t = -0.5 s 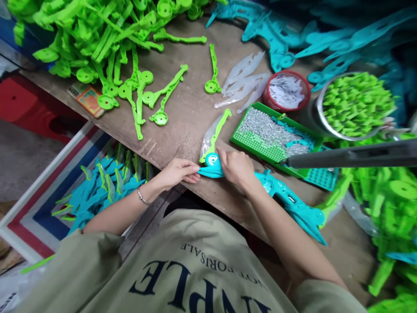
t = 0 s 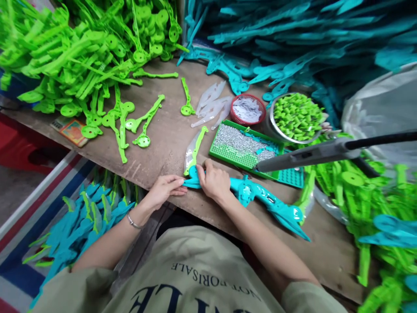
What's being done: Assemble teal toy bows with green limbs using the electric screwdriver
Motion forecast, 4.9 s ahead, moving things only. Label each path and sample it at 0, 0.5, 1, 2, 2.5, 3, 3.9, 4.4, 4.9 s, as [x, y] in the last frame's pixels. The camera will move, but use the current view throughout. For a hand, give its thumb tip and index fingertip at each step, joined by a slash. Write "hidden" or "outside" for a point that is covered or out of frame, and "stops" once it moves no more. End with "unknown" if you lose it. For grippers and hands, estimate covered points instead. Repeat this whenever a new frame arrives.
teal toy bow with green limbs: [243, 190] [243, 187] [240, 184] [236, 186] [236, 194] [239, 192] [241, 186] [241, 186] [256, 189]
grey electric screwdriver: [306, 156] [307, 156] [282, 134] [304, 135] [261, 158] [228, 176] [262, 143] [285, 140] [267, 170]
right hand: [198, 165]/[202, 168] [270, 162]/[296, 153] [243, 124]/[243, 120] [235, 135]/[238, 130] unknown

